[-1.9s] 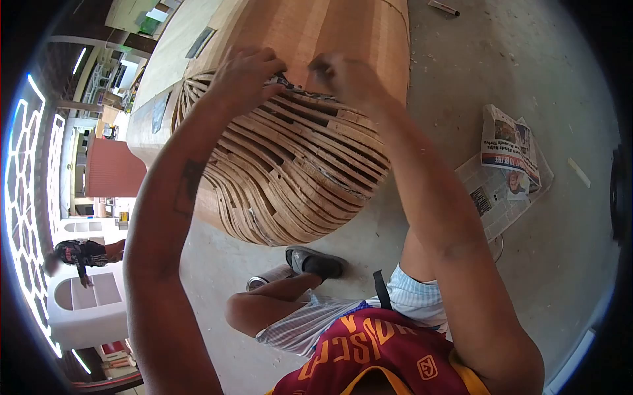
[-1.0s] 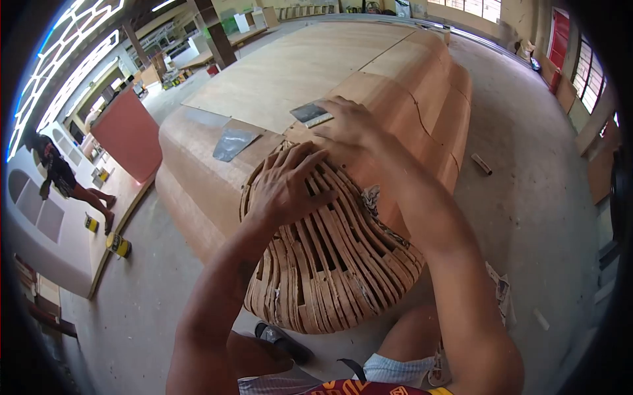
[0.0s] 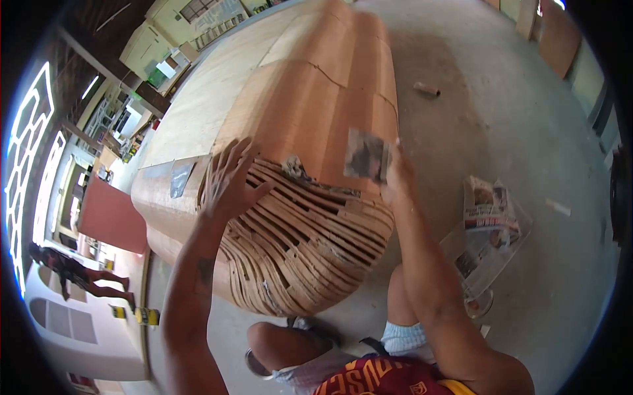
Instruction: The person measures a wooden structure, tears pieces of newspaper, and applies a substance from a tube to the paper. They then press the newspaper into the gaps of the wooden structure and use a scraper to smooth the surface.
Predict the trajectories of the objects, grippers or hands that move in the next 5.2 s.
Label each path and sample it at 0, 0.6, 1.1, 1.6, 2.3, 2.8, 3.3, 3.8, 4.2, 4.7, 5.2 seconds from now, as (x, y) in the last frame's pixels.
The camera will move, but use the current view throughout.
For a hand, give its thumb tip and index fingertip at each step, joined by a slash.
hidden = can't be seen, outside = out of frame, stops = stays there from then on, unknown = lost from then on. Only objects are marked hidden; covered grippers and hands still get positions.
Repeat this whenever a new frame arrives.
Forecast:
metal scraper: (366, 156) (327, 165) (315, 172) (308, 173) (318, 171) (308, 175) (306, 170) (299, 176) (303, 172) (310, 175) (326, 154)
left hand: (267, 183)/(257, 142) (293, 168)/(293, 162) (291, 167)/(291, 158) (289, 164)/(288, 157) (289, 163)/(287, 155) (288, 166)/(289, 156) (286, 161)/(284, 156) (281, 163)/(279, 156) (282, 161)/(279, 156) (290, 165)/(288, 154) (291, 171)/(288, 166)
right hand: (397, 135)/(380, 141) (336, 168)/(338, 153) (326, 177)/(319, 162) (312, 178)/(308, 170) (319, 177)/(311, 167) (313, 180)/(307, 171) (311, 170)/(306, 164) (304, 177)/(296, 169) (307, 169)/(301, 165) (316, 174)/(310, 165) (328, 160)/(322, 151)

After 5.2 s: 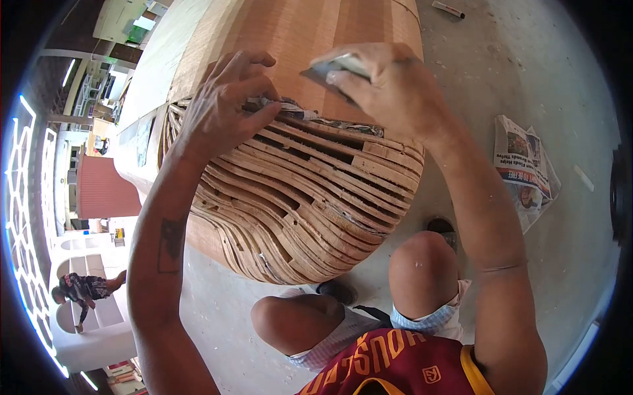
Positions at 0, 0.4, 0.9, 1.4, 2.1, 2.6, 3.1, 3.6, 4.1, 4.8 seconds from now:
metal scraper: (331, 74) (323, 81) (300, 103) (296, 99) (283, 97) (286, 90) (288, 75) (278, 99) (325, 87) (309, 104)
crumpled newspaper strip: (280, 107) (279, 103) (272, 102) (269, 97) (264, 96) (293, 113) stops
left hand: (274, 107)/(269, 99) (264, 103)/(263, 92) (264, 103)/(262, 93) (262, 98)/(257, 85) (255, 92)/(253, 81) (237, 75)/(242, 64) (226, 70)/(235, 54) (228, 71)/(238, 55) (271, 99)/(267, 49) (265, 91)/(270, 47)
right hand: (335, 85)/(324, 70) (323, 89)/(313, 74) (311, 106)/(298, 96) (298, 99)/(288, 93) (292, 97)/(278, 87) (300, 91)/(287, 83) (292, 80)/(282, 66) (287, 95)/(277, 87) (330, 93)/(320, 81) (316, 105)/(308, 98)

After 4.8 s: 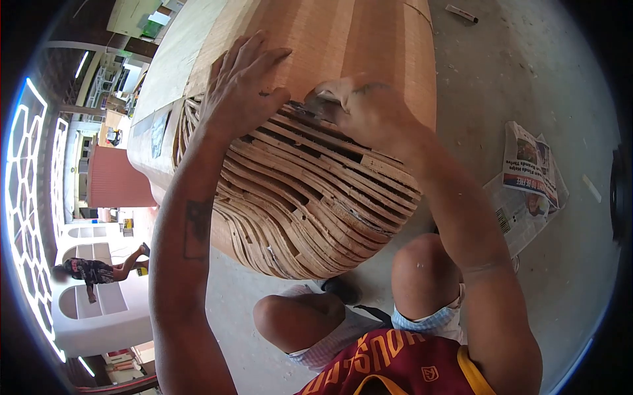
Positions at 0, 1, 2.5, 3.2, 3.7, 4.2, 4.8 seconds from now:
metal scraper: (321, 104) (331, 109) (325, 111) (385, 94) (374, 112) (402, 116) (542, 237)
left hand: (280, 90)/(284, 48) (292, 98)/(284, 46) (296, 102)/(286, 49) (289, 94)/(284, 47) (287, 93)/(283, 47) (287, 88)/(282, 47) (320, 122)/(317, 87)
right hand: (328, 104)/(320, 98) (341, 111)/(337, 106) (339, 115)/(331, 111) (394, 93)/(387, 91) (394, 121)/(386, 118) (409, 118)/(401, 109) (549, 232)/(550, 205)

